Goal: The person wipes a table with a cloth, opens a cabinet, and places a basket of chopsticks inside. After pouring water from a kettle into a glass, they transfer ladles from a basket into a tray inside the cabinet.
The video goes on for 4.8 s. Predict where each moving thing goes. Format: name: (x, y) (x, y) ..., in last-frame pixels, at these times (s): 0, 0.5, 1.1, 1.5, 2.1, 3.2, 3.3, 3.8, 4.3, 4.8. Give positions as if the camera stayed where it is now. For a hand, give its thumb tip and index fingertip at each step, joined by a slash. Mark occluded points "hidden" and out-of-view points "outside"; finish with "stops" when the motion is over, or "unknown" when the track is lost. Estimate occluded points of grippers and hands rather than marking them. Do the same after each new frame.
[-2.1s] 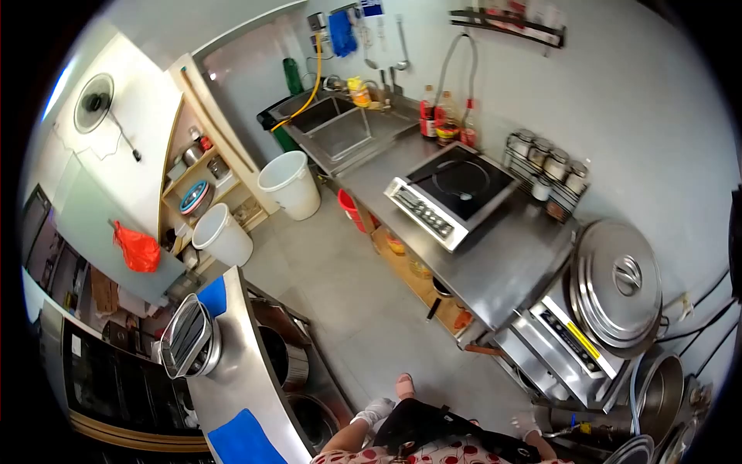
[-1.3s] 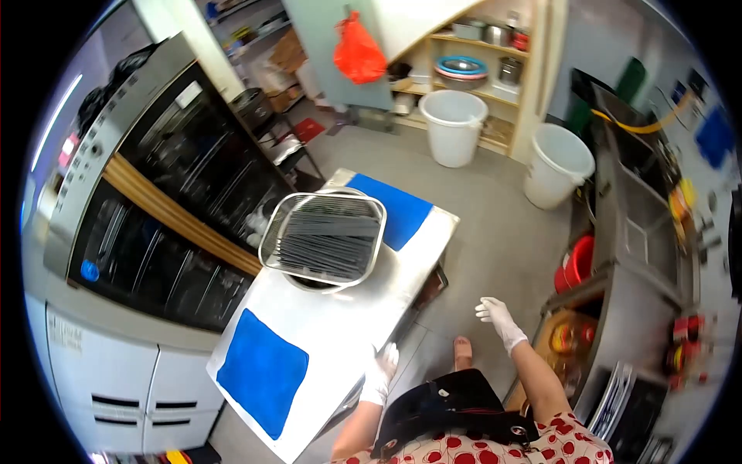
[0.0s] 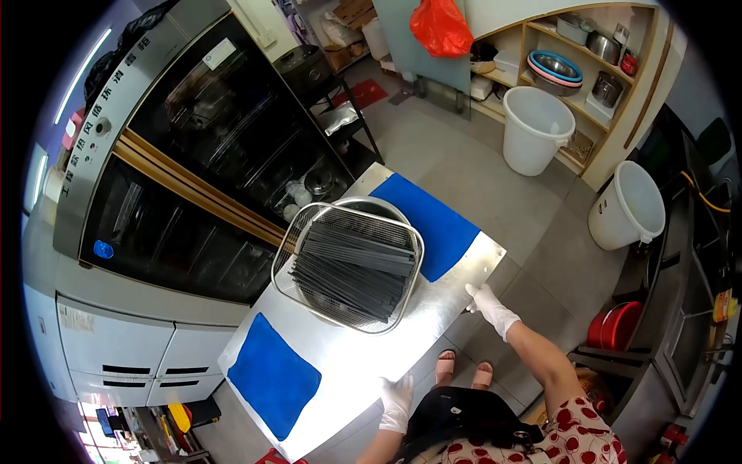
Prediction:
blue cloth: (274, 375) (274, 375) (424, 355) (466, 265) (445, 287) stops
left hand: (375, 376)/(395, 373) (380, 355)/(382, 356) (474, 372)/(475, 365) (469, 346)/(470, 336) (382, 456)/(382, 448) outside outside/(265, 463) (221, 463)/(225, 459) (189, 459)/(193, 457) (177, 457)/(182, 455)
right hand: (466, 285)/(467, 292) (469, 279)/(470, 269) (447, 336)/(438, 348) (464, 257)/(456, 255) (446, 285)/(446, 269) (368, 391)/(379, 385) (364, 400)/(376, 390) (245, 431)/(256, 423) (206, 436)/(211, 430) (178, 434)/(181, 433)

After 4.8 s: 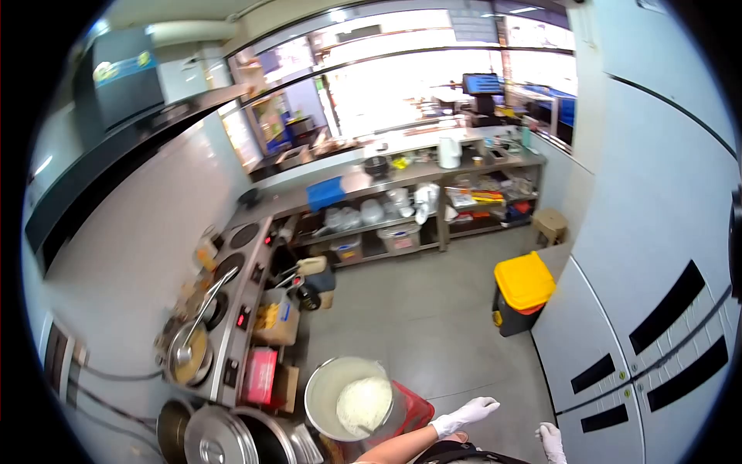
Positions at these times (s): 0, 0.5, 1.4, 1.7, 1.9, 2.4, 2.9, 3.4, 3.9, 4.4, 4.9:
left hand: (497, 405)/(495, 405) (536, 445)/(531, 446) unknown
right hand: (541, 430)/(538, 428) outside unknown

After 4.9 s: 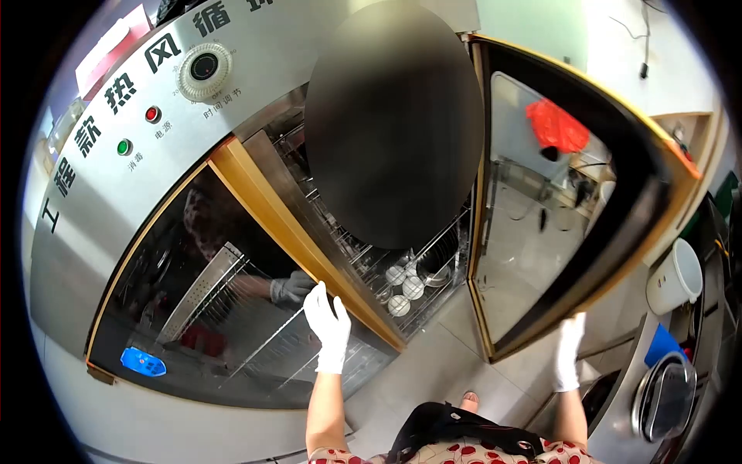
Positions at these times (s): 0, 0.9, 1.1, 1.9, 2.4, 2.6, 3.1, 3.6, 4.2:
wire basket of black chopsticks: (670, 399) (670, 399) (670, 399) (670, 399) (670, 399) (670, 399) (673, 404) (671, 408) (620, 430)
gold-framed glass door with white label: (568, 197) (531, 165) (527, 163) hidden hidden hidden hidden hidden hidden
gold-framed glass door with blue sticker: (232, 296) (223, 322) (265, 400) outside outside stops
left hand: (335, 299)/(322, 285) (362, 276)/(335, 294) (388, 351)/(365, 379) outside (642, 360)/(634, 359) (683, 343)/(677, 347) (688, 375)/(681, 378) (697, 387)/(693, 387) (656, 443)/(638, 446)
right hand: (564, 320)/(576, 307) (624, 181)/(627, 176) (592, 161)/(595, 158) (441, 318)/(448, 317) (441, 458)/(443, 454) (568, 463)/(564, 463) (661, 407)/(651, 408) (652, 413)/(650, 416) (586, 453)/(583, 447)

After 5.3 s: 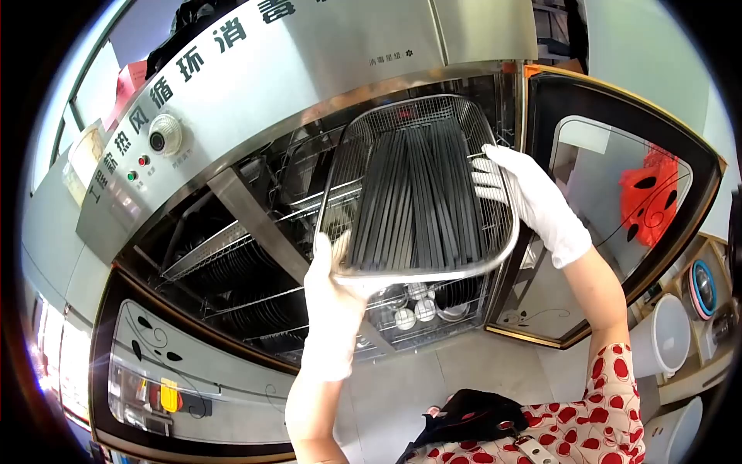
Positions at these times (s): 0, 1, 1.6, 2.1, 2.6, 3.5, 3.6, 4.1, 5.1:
wire basket of black chopsticks: (420, 195) (436, 133) (427, 152) (430, 157) (429, 157) (434, 144) (434, 151) (425, 143) hidden
left hand: (317, 236)/(364, 231) (406, 148)/(393, 161) (424, 129)/(406, 138) (417, 124)/(406, 130) (407, 123)/(409, 133) (410, 141)/(408, 139) (413, 150)/(413, 146) (401, 138)/(411, 155) (414, 378)/(425, 371)
right hand: (493, 150)/(474, 153) (471, 126)/(475, 114) (426, 136)/(446, 129) (417, 132)/(429, 134) (414, 121)/(420, 119) unknown

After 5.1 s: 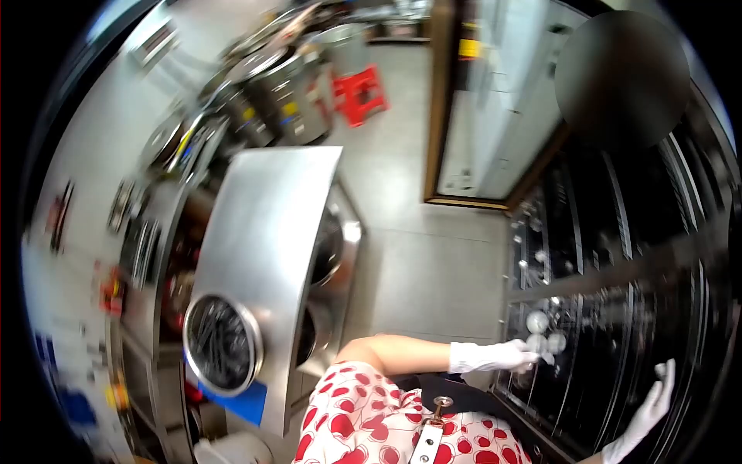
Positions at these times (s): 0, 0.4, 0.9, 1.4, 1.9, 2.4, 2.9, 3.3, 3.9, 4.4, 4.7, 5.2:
round steel colander: (223, 345) (223, 345) (224, 342) (224, 339) (229, 345) (199, 349) (164, 344) (174, 348) (216, 315) (363, 232) (461, 216) (535, 181)
bunch of black ladles: (223, 345) (223, 345) (223, 345) (223, 345) (223, 345) (193, 349) (160, 346) (168, 347) (209, 312) (352, 217) (454, 193) (531, 152)
left hand: (537, 355)/(534, 363) (247, 346)/(248, 341) unknown
right hand: (663, 378)/(674, 358) (348, 306)/(346, 286) unknown

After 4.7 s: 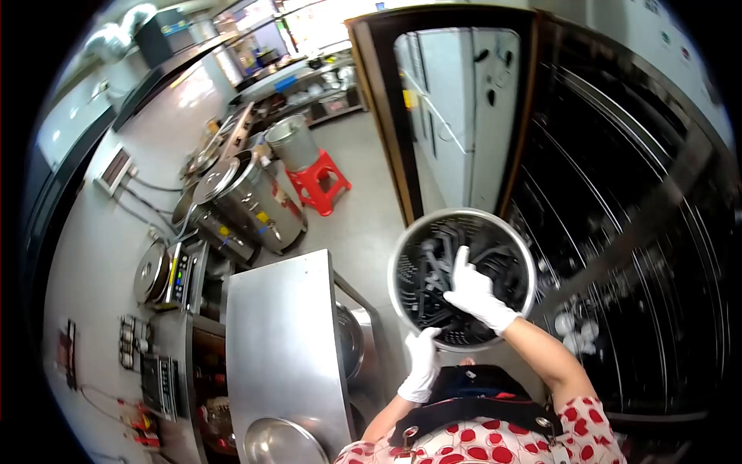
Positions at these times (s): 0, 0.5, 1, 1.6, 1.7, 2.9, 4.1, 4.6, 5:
stainless steel table: (288, 365) (288, 365) (288, 365) (288, 365) (288, 365) (288, 365) (288, 365) (288, 365) (276, 348)
round steel colander: (461, 280) (513, 208) (530, 166) (548, 144) (551, 145) (399, 246) (275, 456) hidden hidden
gold-framed glass door with blue sticker: (452, 122) (452, 122) (452, 122) (452, 122) (452, 122) (452, 122) (458, 137) (477, 131) (494, 125)
bunch of black ladles: (450, 264) (501, 191) (523, 114) (556, 68) (566, 59) hidden hidden hidden hidden
left hand: (435, 331)/(432, 322) (482, 243)/(481, 237) (484, 174)/(489, 170) (509, 145)/(515, 142) (508, 146)/(514, 144) (401, 304)/(395, 298) outside unknown
right hand: (443, 299)/(470, 249) (498, 215)/(519, 180) (528, 145)/(541, 116) (573, 91)/(570, 61) (586, 84)/(581, 53) (436, 213)/(416, 185) (398, 170)/(401, 161) unknown

